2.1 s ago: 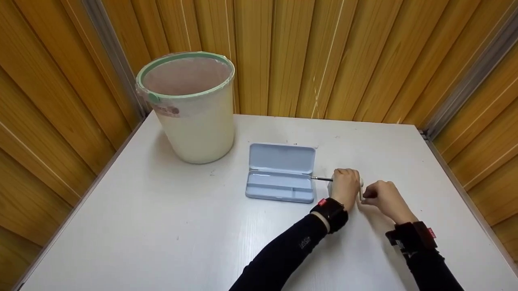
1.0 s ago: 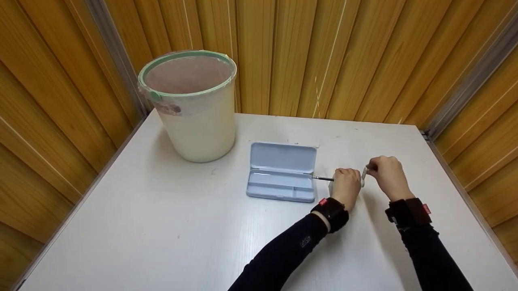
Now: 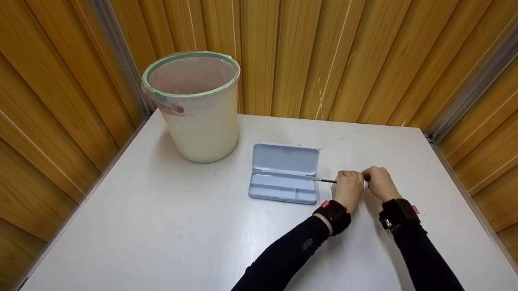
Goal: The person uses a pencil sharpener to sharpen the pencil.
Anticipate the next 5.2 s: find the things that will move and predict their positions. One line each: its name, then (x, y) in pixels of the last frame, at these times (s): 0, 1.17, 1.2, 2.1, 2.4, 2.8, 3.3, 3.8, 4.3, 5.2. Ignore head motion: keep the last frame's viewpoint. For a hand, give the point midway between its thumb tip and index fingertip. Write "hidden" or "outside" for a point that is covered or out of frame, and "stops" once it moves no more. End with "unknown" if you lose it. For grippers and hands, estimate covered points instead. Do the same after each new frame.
right hand: (372, 184) (370, 207) (371, 207) (377, 184) (375, 176) (371, 173) (372, 186) (365, 198) (369, 207) (376, 180)

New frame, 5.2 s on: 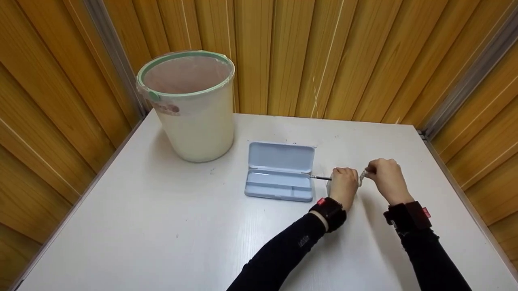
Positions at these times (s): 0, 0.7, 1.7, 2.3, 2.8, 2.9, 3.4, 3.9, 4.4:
short dark pencil: (324, 178) (324, 178) (324, 178) (324, 178) (326, 178) (326, 178) (328, 179) (325, 178) (308, 174)
left hand: (355, 175) (355, 175) (355, 175) (355, 177) (342, 182) (334, 183) (333, 182) (328, 182) (306, 177)
right hand: (371, 176) (364, 173) (362, 195) (360, 195) (358, 195) (358, 193) (344, 183) stops

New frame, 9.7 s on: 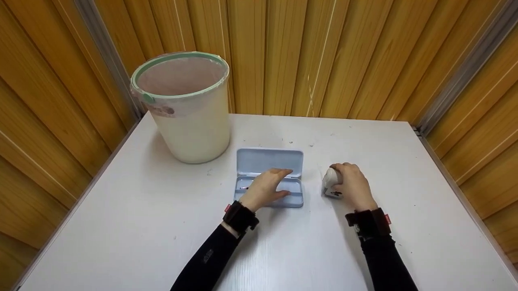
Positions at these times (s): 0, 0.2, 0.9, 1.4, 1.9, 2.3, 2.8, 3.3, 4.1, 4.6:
white hand-crank pencil sharpener: (334, 184) (331, 178) (314, 181) (311, 178) (309, 186) (307, 187) (312, 184) (308, 178) (302, 174) (291, 168)
left hand: (296, 184) (302, 184) (317, 190) (311, 186) (309, 190) (305, 186) (309, 186) (307, 185) (302, 180) (292, 175)
right hand: (337, 180) (335, 174) (320, 175) (324, 161) (310, 190) (310, 193) (314, 186) (313, 177) (314, 181) (332, 181)

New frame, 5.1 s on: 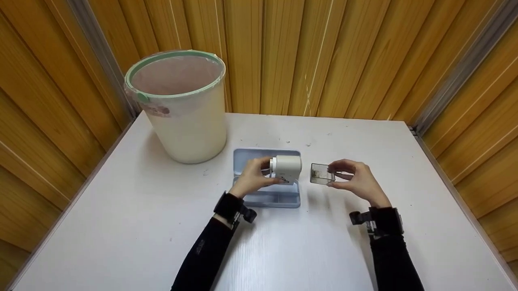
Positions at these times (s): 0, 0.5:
clear plastic shavings drawer: (322, 174) (326, 163)
right hand: (333, 179) (338, 167)

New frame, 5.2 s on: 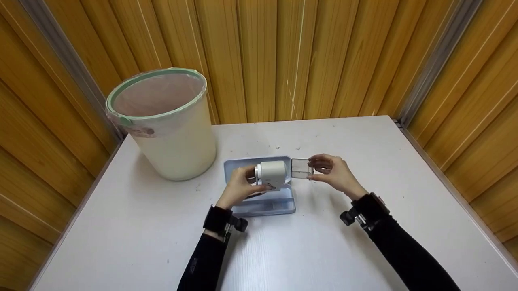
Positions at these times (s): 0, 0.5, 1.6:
white hand-crank pencil sharpener: (272, 175) (273, 176) (282, 178)
clear plastic shavings drawer: (302, 169) (292, 183) (291, 185)
right hand: (313, 171) (302, 185) (295, 187)

